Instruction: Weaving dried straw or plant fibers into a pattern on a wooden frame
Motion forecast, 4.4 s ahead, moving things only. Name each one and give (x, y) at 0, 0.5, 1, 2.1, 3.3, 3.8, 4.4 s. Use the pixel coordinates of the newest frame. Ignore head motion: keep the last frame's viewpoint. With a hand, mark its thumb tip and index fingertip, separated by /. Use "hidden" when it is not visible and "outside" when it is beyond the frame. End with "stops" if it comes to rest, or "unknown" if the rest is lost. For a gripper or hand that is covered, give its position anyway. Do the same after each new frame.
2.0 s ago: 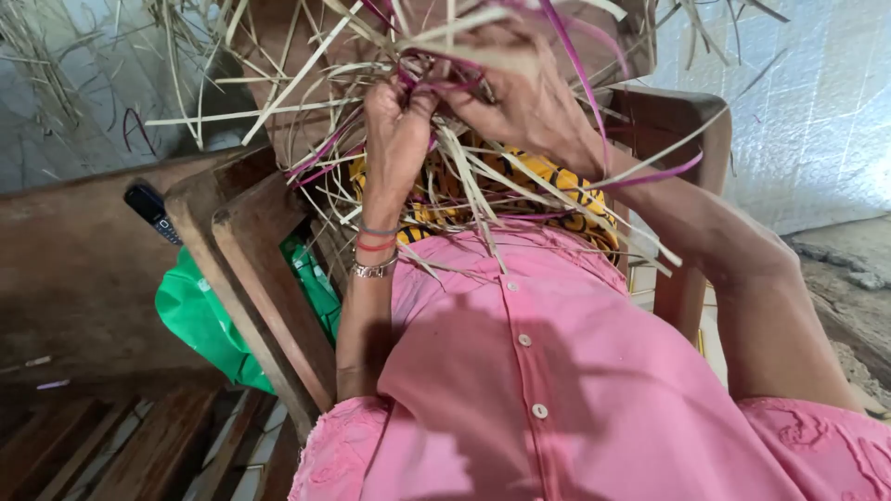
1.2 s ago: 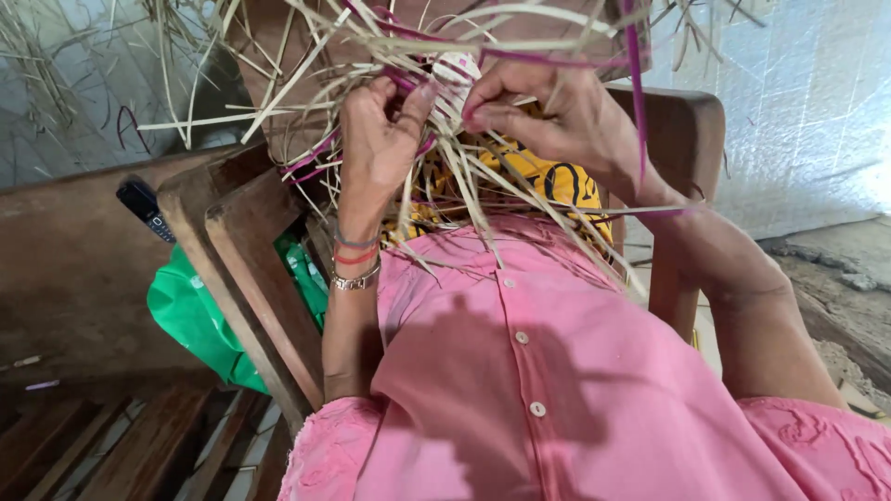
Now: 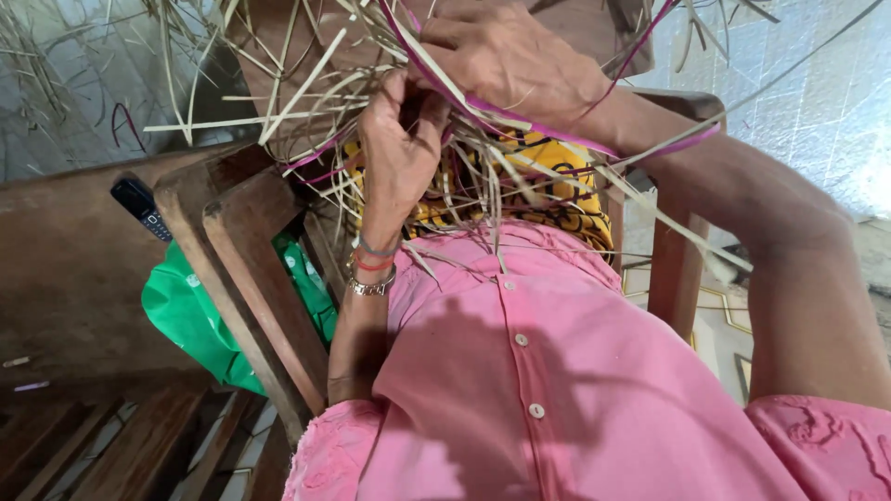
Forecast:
small cream and magenta woven straw piece with loose strands: (445, 81) (445, 81) (475, 76) (472, 80) (461, 84) (474, 93) (476, 94)
left hand: (428, 106)/(433, 102) (434, 140)/(423, 96) (455, 96)/(461, 94) (474, 94)/(480, 77) (474, 100)/(459, 80) (446, 89)/(443, 80) (459, 85)/(462, 92)
right hand: (412, 75)/(435, 72) (411, 84)/(424, 68) (479, 141)/(483, 125) (427, 86)/(437, 84) (416, 70)/(422, 65) (451, 68)/(446, 31) (471, 101)/(470, 85)

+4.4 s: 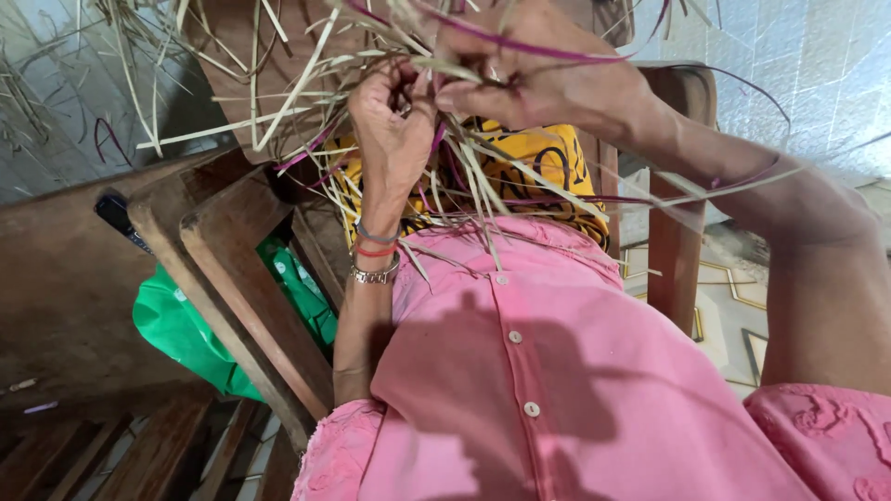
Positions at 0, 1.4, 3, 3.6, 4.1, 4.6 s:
small cream and magenta woven straw piece with loose strands: (443, 84) (446, 74) (457, 76) (460, 76) (440, 63) outside
left hand: (427, 76)/(431, 83) (442, 73)/(441, 79) (440, 76)/(444, 82) (464, 78)/(460, 77) (417, 54)/(408, 106) outside
right hand: (431, 92)/(431, 75) (441, 45)/(437, 12) (459, 80)/(491, 81) (411, 49)/(449, 57) (530, 27)/(521, 60) (451, 12)/outside

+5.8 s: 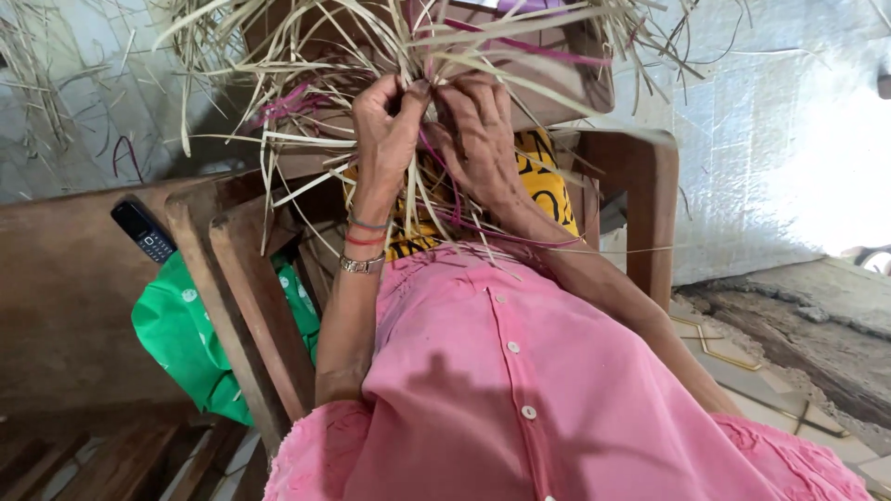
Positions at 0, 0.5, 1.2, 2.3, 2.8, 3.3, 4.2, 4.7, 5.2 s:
small cream and magenta woven straw piece with loose strands: (432, 109) (435, 112) (441, 113) (429, 122) (426, 122) (417, 123) (414, 136) stops
left hand: (423, 84)/(429, 97) (432, 91)/(437, 101) (436, 88)/(447, 89) (316, 151)/(324, 129) (413, 123)/(407, 126) (399, 129)/(401, 141) (399, 137)/(407, 129) (409, 137)/(418, 131) (418, 140)/(412, 131)
right hand: (433, 123)/(439, 85) (455, 133)/(444, 112) (451, 119)/(448, 105) (445, 122)/(445, 105) (439, 129)/(440, 104) (441, 142)/(438, 124) (416, 142)/(412, 133) (425, 143)/(422, 135) (428, 129)/(424, 113)

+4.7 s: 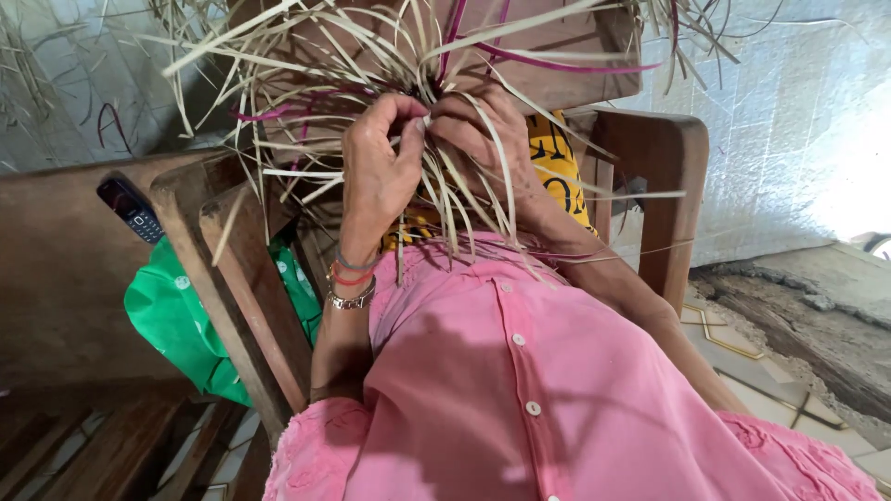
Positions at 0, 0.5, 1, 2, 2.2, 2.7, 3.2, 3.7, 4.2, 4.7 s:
small cream and magenta woven straw piece with loose strands: (426, 128) (425, 120) (428, 111) (431, 107) (433, 101) (440, 103) (426, 107) (423, 110) (427, 115) (441, 124)
left hand: (416, 123)/(425, 117) (425, 127)/(419, 117) (419, 110)/(422, 97) (431, 115)/(427, 111) (432, 101)/(427, 105) (427, 99)/(436, 95) (405, 107)/(425, 96) (426, 126)/(425, 119) (416, 122)/(428, 119) (427, 116)/(441, 116)
right hand: (434, 133)/(430, 124) (437, 115)/(433, 97) (430, 97)/(430, 90) (434, 96)/(435, 81) (442, 90)/(437, 68) (461, 108)/(448, 93) (447, 126)/(430, 107) (430, 106)/(426, 86) (439, 105)/(447, 93) (450, 120)/(453, 119)

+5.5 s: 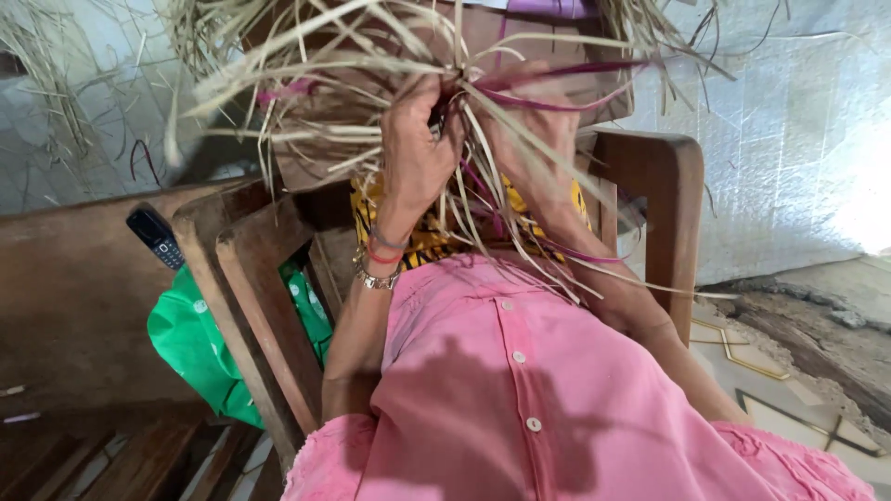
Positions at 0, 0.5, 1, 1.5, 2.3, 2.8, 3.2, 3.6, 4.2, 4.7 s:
small cream and magenta woven straw piece with loose strands: (459, 104) (447, 114) (449, 120) (461, 119) (454, 121) (472, 125) (455, 134) (447, 149) (440, 140) (436, 135)
left hand: (454, 106)/(465, 91) (442, 104)/(443, 122) (447, 107)/(445, 130) (455, 106)/(464, 111) (464, 100)/(468, 115) (462, 106)/(437, 126) (443, 122)/(410, 144) (422, 137)/(405, 154) (424, 140)/(429, 142) (423, 135)/(434, 131)
right hand: (472, 100)/(476, 88) (463, 95)/(468, 81) (461, 108)/(458, 106) (478, 109)/(481, 110) (449, 154)/(457, 145) (553, 173)/(513, 130) (470, 140)/(463, 126) (475, 137)/(468, 127) (459, 141)/(456, 116) (440, 135)/(440, 126)

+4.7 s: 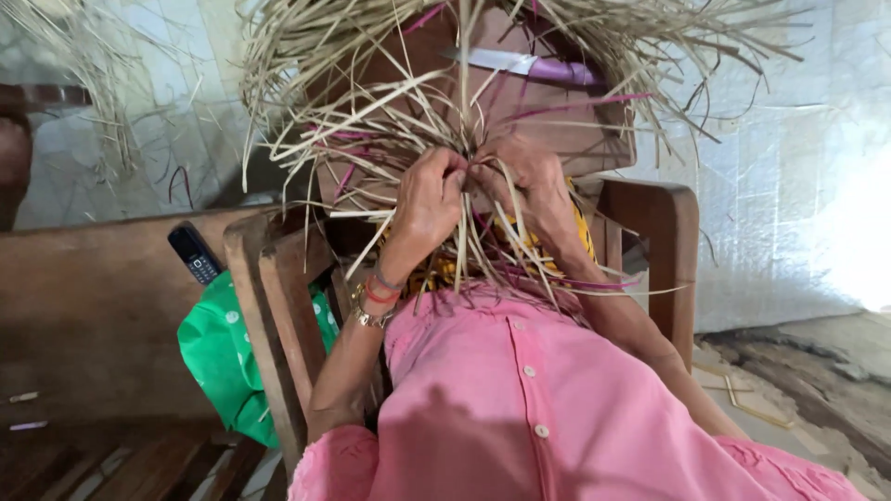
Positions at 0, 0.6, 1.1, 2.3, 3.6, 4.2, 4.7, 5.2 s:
small cream and magenta woven straw piece with loose strands: (468, 174) (475, 184) (479, 184) (481, 183) (481, 192) (489, 210) stops
left hand: (456, 175)/(465, 172) (464, 178)/(468, 181) (467, 179)/(474, 179) (475, 173)/(477, 183) (473, 174)/(473, 187) (482, 195)/(466, 207) (482, 191)/(473, 203) (493, 192)/(473, 205)
right hand: (474, 173)/(474, 167) (486, 194)/(478, 185) (484, 176)/(476, 174) (490, 197)/(487, 171) (492, 191)/(490, 185) (494, 159)/(495, 159) (498, 203)/(505, 200) (499, 183)/(500, 182)

